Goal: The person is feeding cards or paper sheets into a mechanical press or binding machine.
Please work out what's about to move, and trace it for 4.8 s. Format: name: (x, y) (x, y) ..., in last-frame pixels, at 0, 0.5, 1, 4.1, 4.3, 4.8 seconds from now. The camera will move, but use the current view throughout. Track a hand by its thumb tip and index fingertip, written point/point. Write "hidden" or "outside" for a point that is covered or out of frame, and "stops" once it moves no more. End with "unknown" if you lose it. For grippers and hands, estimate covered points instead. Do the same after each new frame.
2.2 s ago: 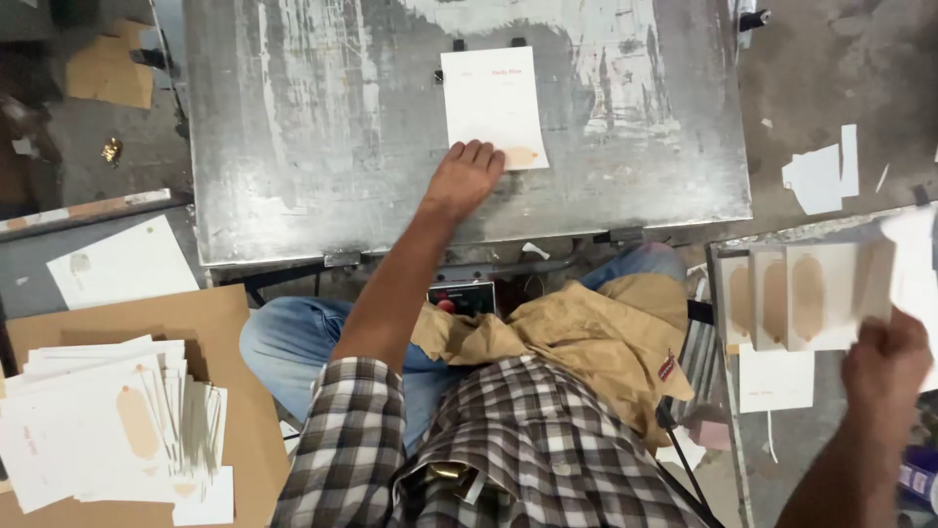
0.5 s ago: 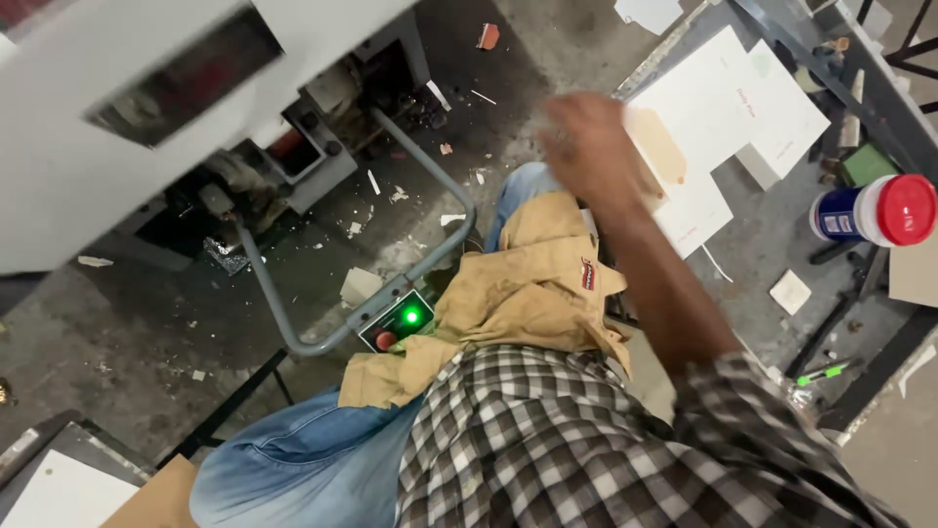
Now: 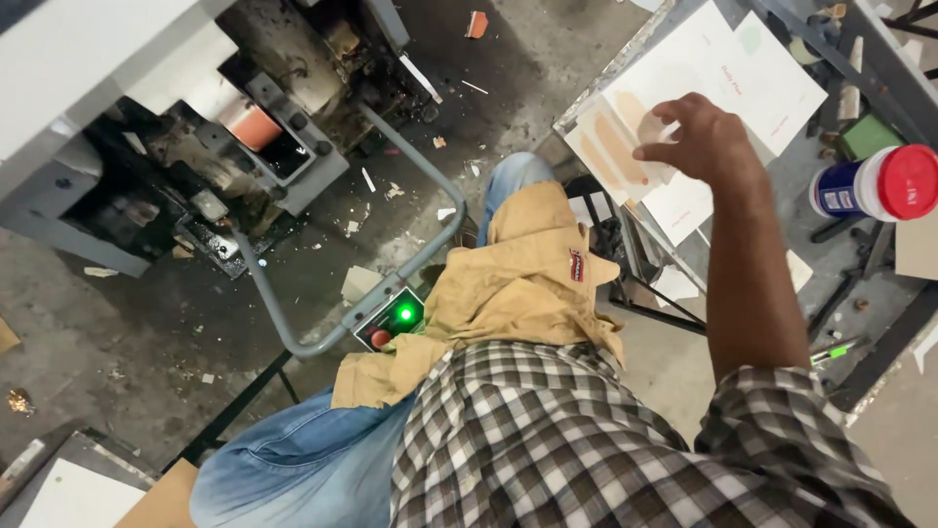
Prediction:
white printed card: (686, 85) (663, 89) (656, 122) hidden hidden (181, 200)
white printed card: hidden hidden hidden (666, 89) (676, 108) (656, 96)
right hand: (638, 158)/(664, 114) (644, 163)/(645, 141) (679, 159)/(663, 147) (652, 162)/(647, 141) (667, 158)/(657, 148) (675, 144)/(657, 127)

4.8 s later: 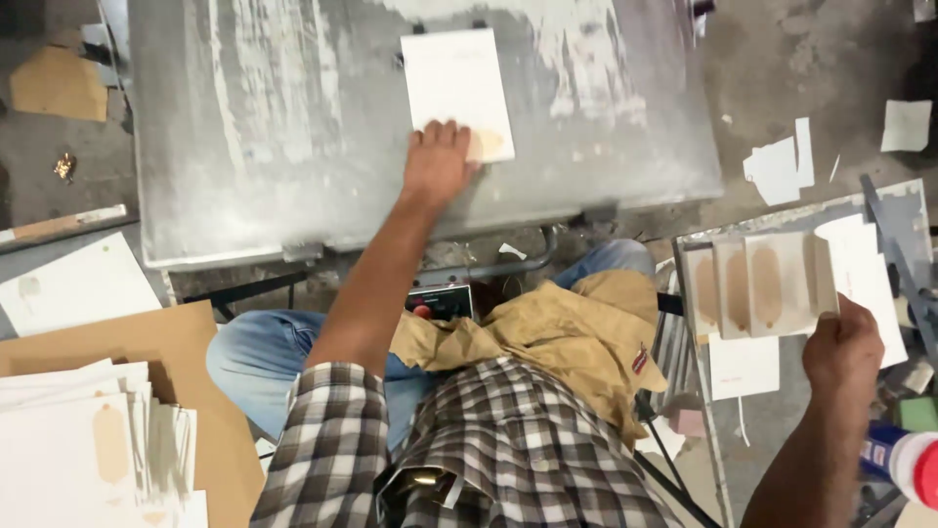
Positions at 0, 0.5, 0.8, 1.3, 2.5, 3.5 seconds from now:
white printed card: (456, 94) (384, 167) outside outside outside outside
white printed card: (841, 271) (521, 153) (460, 136) (462, 135) hidden (459, 52)
white printed card: hidden hidden hidden hidden (817, 277) (848, 268)
left hand: (476, 170)/(466, 131) (378, 217)/(389, 206) (40, 354)/(52, 342) (165, 457)/(164, 452) (142, 384)/(118, 366) (475, 128)/(462, 78)
right hand: (830, 319)/(822, 296) (561, 202)/(548, 183) (498, 184)/(477, 169) (473, 195)/(474, 152) (767, 304)/(778, 293) (828, 317)/(817, 305)

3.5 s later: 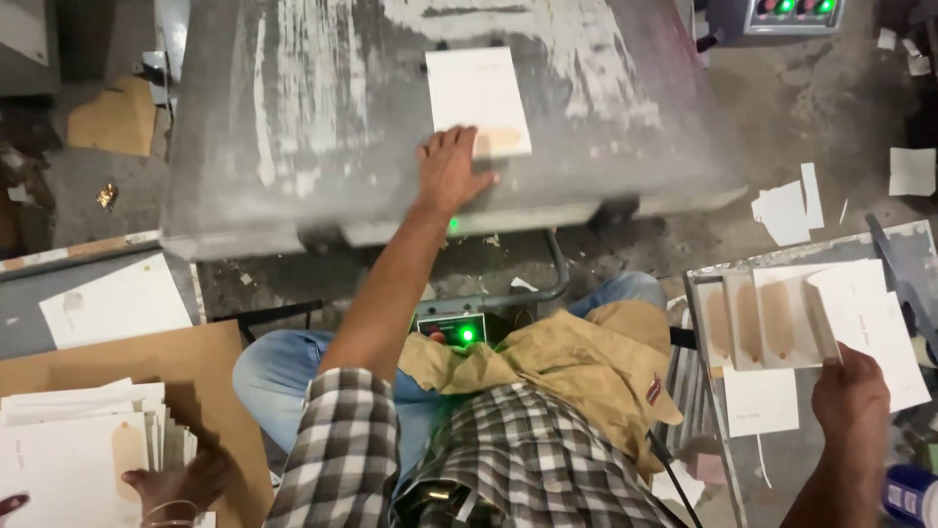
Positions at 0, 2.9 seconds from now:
right hand: (832, 358)/(821, 346) (780, 346)/(795, 329)

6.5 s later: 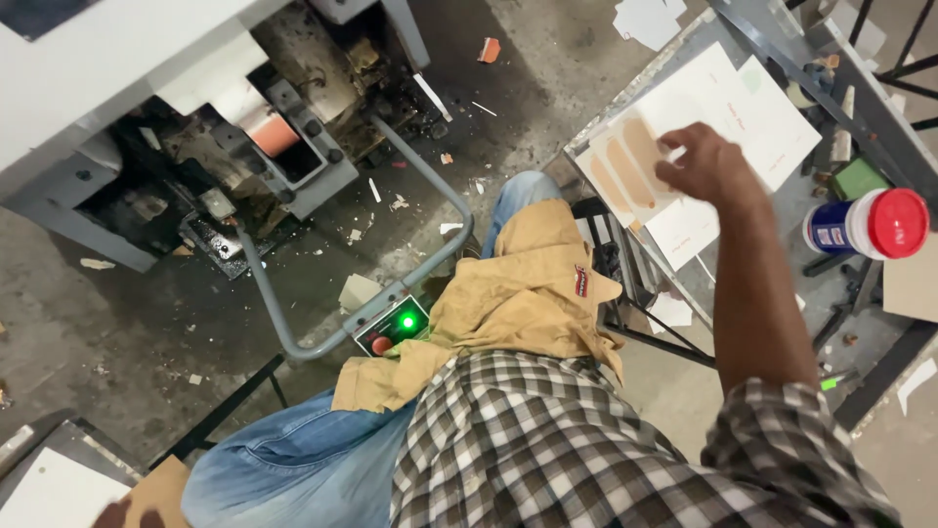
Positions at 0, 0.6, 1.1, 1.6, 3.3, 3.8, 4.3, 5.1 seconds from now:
white printed card: hidden hidden (247, 201) (124, 442) hidden hidden outside outside
white printed card: (689, 106) (674, 148) (512, 133) (281, 201) hidden hidden (184, 122) (200, 313)
white printed card: hidden hidden hidden hidden (696, 112) (694, 121) (705, 131) (349, 188)
left hand: (146, 506)/(133, 492) (265, 167)/(252, 147) (316, 237)/(314, 227) (181, 486)/(181, 466) unknown
right hand: (661, 169)/(668, 147) (703, 171)/(691, 156) (572, 136)/(551, 129) (364, 216)/(336, 213) (663, 181)/(679, 143) (677, 194)/(673, 171) (719, 168)/(710, 155) (409, 212)/(387, 205)

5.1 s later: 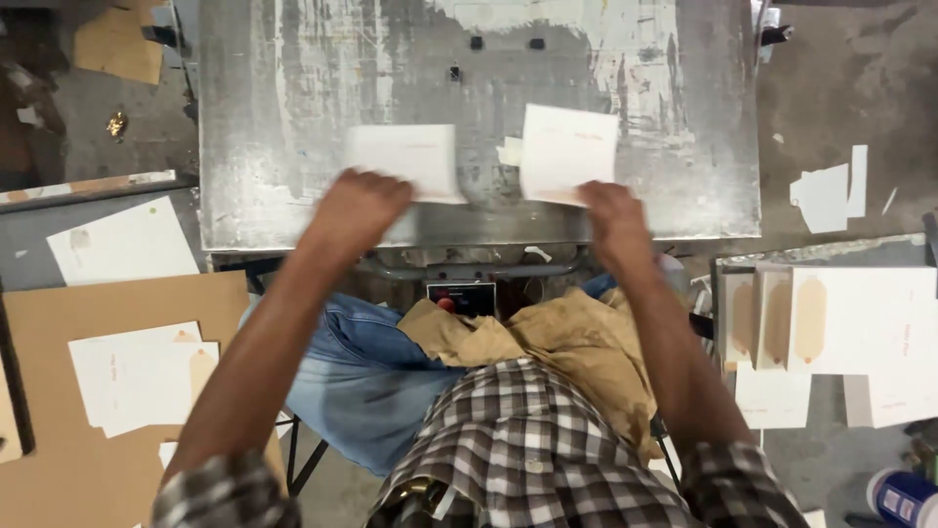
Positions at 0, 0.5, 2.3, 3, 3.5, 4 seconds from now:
white printed card: (406, 161) (155, 388) hidden (158, 389) stops
white printed card: (569, 154) (498, 110) hidden (560, 61) (509, 134) (51, 308)
white printed card: hidden hidden (877, 315) (868, 322) (746, 164) (513, 120)
left hand: (384, 205)/(399, 196) (161, 411)/(161, 402) (190, 262)/(172, 247) (542, 142)/(540, 88) (484, 172)/(488, 165) (98, 352)/(103, 336)
right hand: (598, 209)/(585, 189) (537, 176)/(520, 158) (813, 347)/(834, 330) (831, 346)/(831, 332) (738, 251)/(735, 223) (536, 181)/(517, 161)

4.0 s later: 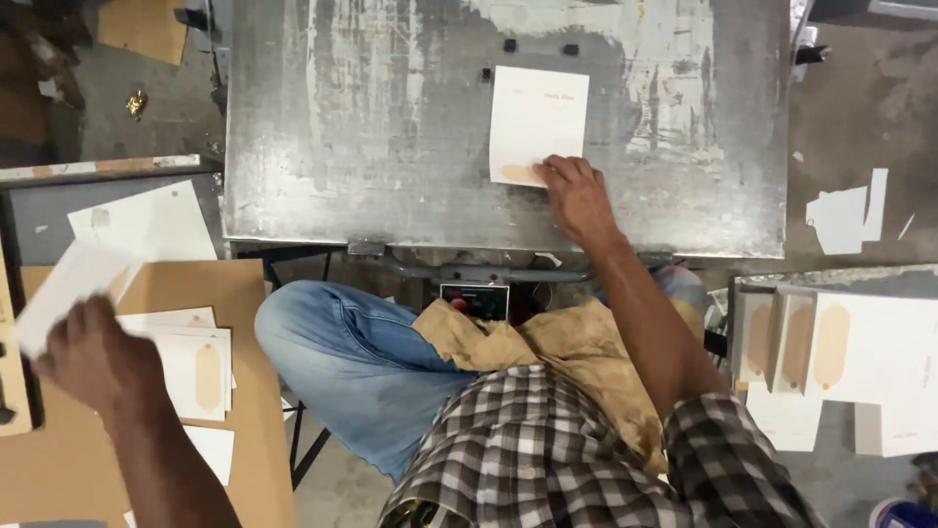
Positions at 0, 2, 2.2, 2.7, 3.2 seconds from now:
white printed card: (76, 293) hidden (186, 371) stops
white printed card: (538, 126) hidden hidden (561, 96) (504, 143)
white printed card: hidden (898, 333) (899, 348) (881, 356) (692, 145)
left hand: (118, 338)/(124, 322) (221, 257)/(216, 232) (347, 203)/(349, 170) (556, 176)/(554, 124) (482, 180)/(488, 174)
right hand: (558, 189)/(540, 168) (831, 369)/(855, 354) (835, 375)/(844, 363) (857, 384)/(853, 366) (702, 224)/(693, 203)

